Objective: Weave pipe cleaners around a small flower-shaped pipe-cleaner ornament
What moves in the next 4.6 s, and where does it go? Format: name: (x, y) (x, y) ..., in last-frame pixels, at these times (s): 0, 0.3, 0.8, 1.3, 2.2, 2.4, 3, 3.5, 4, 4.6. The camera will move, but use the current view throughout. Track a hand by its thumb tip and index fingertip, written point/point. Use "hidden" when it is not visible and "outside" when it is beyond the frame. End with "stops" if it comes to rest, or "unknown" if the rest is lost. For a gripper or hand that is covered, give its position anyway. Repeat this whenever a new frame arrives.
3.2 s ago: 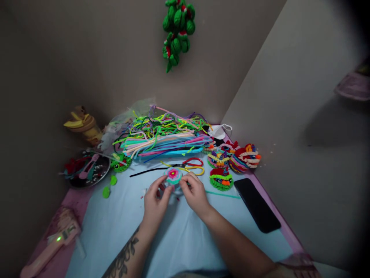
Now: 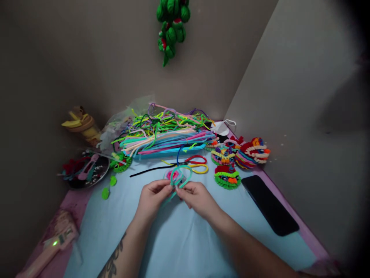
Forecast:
pink and teal pipe-cleaner flower ornament: (173, 178) (164, 173) (166, 174) (156, 169) (170, 177) stops
teal pipe cleaner: (187, 168) (181, 158) (179, 157) (160, 218) (194, 239) (196, 238) (206, 241) (207, 231) (209, 234) (212, 230)
left hand: (173, 187)/(172, 183) (165, 181)/(164, 176) (166, 182)/(164, 177) (155, 178)/(153, 173) (175, 193)/(176, 190) (175, 194)/(176, 191) (176, 190)/(173, 182) (176, 189)/(172, 181) (174, 188)/(172, 181) (175, 190)/(176, 180)
right hand: (175, 189)/(183, 200) (179, 187)/(183, 179) (173, 197)/(165, 192) (173, 273)/outside (183, 186)/(182, 184) (180, 189)/(178, 185) (181, 187)/(179, 188) (179, 191)/(178, 189) (182, 186)/(180, 185) (180, 185)/(181, 188)

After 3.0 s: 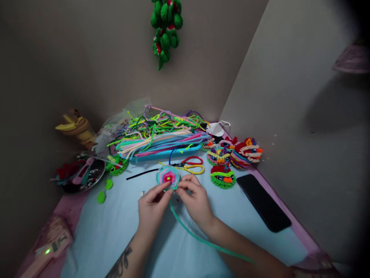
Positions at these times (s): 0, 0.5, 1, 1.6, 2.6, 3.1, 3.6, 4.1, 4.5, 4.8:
teal pipe cleaner: (202, 240) (203, 231) (206, 234) (208, 229) (204, 234) (204, 229) stops

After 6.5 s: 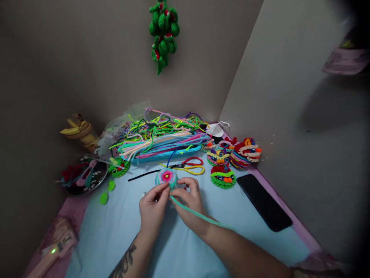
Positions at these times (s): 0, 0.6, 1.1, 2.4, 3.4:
pink and teal pipe-cleaner flower ornament: (166, 178) (168, 178) (170, 178) (173, 182) (172, 177)
teal pipe cleaner: (201, 216) (206, 177) (205, 181) (215, 174) (212, 179)
left hand: (169, 189)/(168, 184) (170, 190)/(169, 185) (171, 190)/(168, 186) (174, 191)/(170, 191) (171, 192)/(173, 191)
right hand: (174, 197)/(170, 196) (177, 184)/(177, 185) (178, 185)/(179, 185) (185, 177)/(183, 184) (184, 181)/(181, 183)

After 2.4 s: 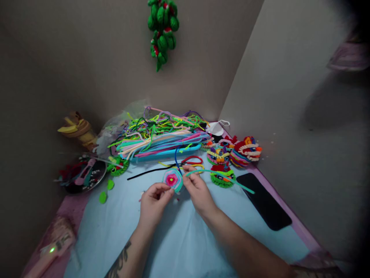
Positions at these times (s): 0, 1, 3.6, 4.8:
pink and teal pipe-cleaner flower ornament: (172, 181) (171, 176) (153, 172) (145, 171)
teal pipe cleaner: (215, 173) (212, 178) hidden (183, 176)
left hand: (173, 190)/(169, 190) (171, 191)/(172, 190) (145, 179)/(146, 178) (149, 180)/(147, 173)

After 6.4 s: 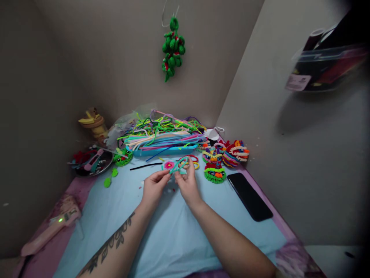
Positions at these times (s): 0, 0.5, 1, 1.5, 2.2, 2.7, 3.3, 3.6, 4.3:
teal pipe cleaner: (184, 161) (179, 172) (162, 190) (175, 210) (154, 199) (154, 204) (162, 210) (159, 210) (160, 202)
left hand: (171, 175)/(169, 171) (169, 174)/(167, 170) (164, 171)/(162, 167) (171, 176)/(169, 170) (164, 171)/(162, 167) (168, 173)/(164, 168) (169, 174)/(166, 170) (169, 173)/(164, 169) (165, 171)/(161, 168)
right hand: (176, 171)/(187, 158) (173, 179)/(173, 181) (167, 189)/(164, 189) (174, 171)/(175, 171) (173, 174)/(173, 171) (174, 173)/(174, 174) (175, 173)/(174, 175) (176, 173)/(173, 173) (175, 173)/(171, 172)

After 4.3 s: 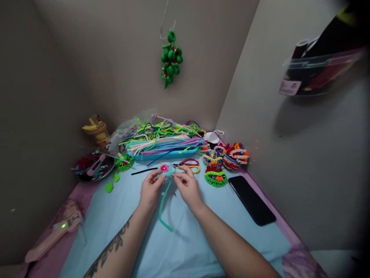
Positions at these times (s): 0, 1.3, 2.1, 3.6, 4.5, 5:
teal pipe cleaner: (161, 207) (179, 211) (180, 212) (180, 176) (188, 166) (188, 166)
left hand: (166, 176)/(162, 172) (170, 181)/(169, 175) (171, 184)/(172, 179) (166, 177)/(164, 171) (170, 180)/(171, 172) (170, 181)/(169, 173)
right hand: (176, 177)/(172, 176) (175, 175)/(175, 177) (176, 174)/(175, 175) (177, 176)/(175, 179) (178, 174)/(179, 180) unknown

